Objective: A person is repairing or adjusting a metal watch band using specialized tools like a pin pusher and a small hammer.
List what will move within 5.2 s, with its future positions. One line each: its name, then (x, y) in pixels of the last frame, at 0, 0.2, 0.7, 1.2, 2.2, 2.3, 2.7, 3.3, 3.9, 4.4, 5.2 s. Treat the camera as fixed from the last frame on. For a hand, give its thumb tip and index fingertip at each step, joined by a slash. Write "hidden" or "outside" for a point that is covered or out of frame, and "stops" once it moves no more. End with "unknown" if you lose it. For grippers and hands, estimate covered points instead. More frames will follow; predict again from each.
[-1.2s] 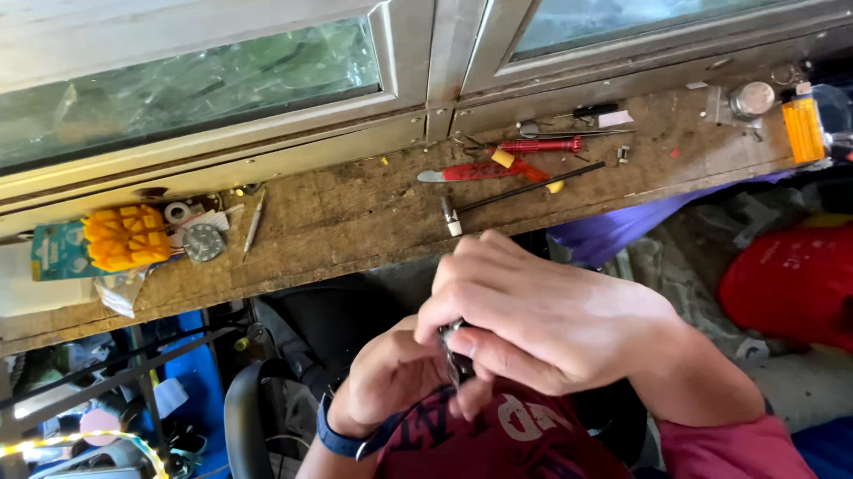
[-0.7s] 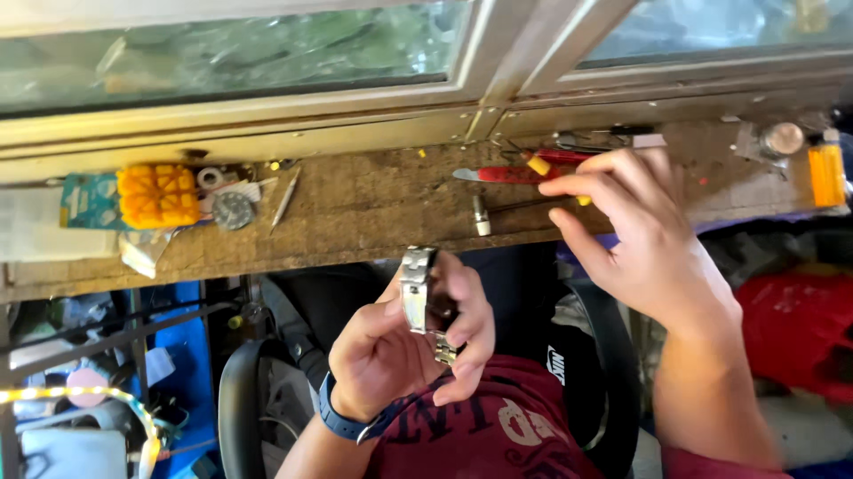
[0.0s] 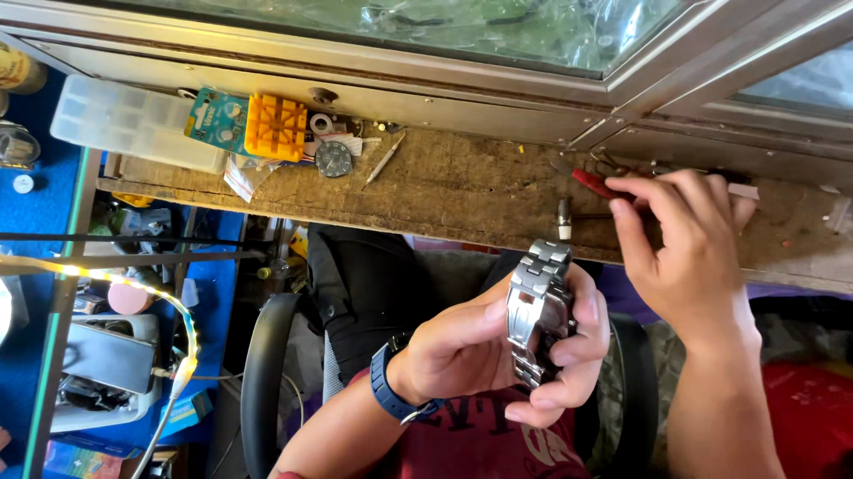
silver metal-band wristwatch: (540, 313) (540, 314) (544, 316) (548, 308) (621, 326) (625, 329) (618, 325) (561, 315) (567, 325) (574, 313) (590, 300)
red-handled case knife: (590, 182) (591, 182) (601, 181) (677, 224) hidden hidden hidden (583, 320) (591, 331) hidden hidden
left hand: (510, 310)/(585, 324) (510, 312)/(583, 326) (516, 327)/(580, 321) (518, 334)/(573, 320) (607, 386)/(611, 305) (611, 391)/(615, 306) (598, 368)/(602, 301) (573, 343)/(578, 295) (601, 344)/(602, 300) (597, 311)/(580, 297) (584, 290)/(564, 284)
right hand: (621, 202)/(612, 188) (603, 195)/(608, 183) (608, 173)/(606, 176) (700, 228)/(687, 216) (628, 341)/(642, 309) (629, 344)/(643, 309) (640, 336)/(640, 311) (598, 323)/(601, 320) (617, 341)/(615, 327) (594, 332)/(584, 313) (570, 325)/(578, 290)

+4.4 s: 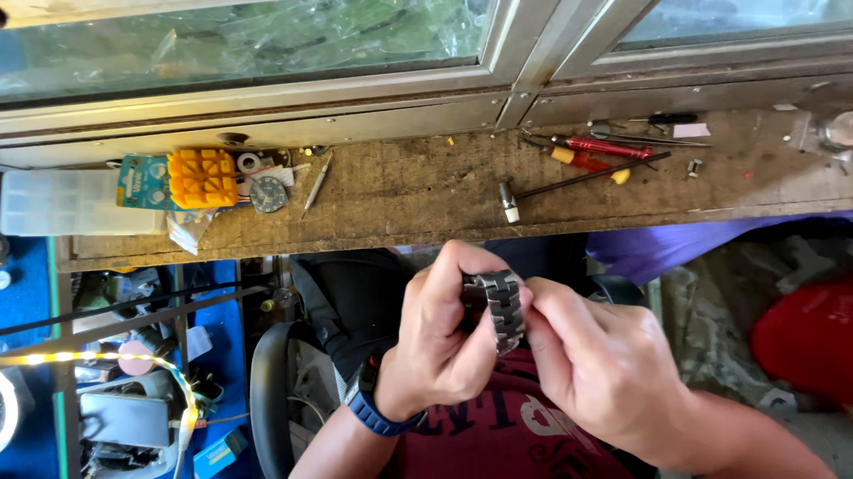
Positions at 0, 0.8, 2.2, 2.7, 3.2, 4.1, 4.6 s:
silver metal-band wristwatch: (497, 306) (512, 289) (462, 302) (491, 323) (525, 312) (535, 311) (535, 304)
left hand: (516, 300)/(504, 287) (502, 281)/(487, 276) (472, 289)/(507, 280) (483, 310)/(504, 284) (514, 305)/(496, 298) (516, 299)/(504, 290) (518, 287)/(491, 297)
right hand: (536, 316)/(525, 299) (530, 308)/(532, 271) (532, 316)/(532, 310) (533, 313)/(535, 313) (526, 325)/(539, 303) (557, 307)/(577, 318) (544, 299)/(581, 322)

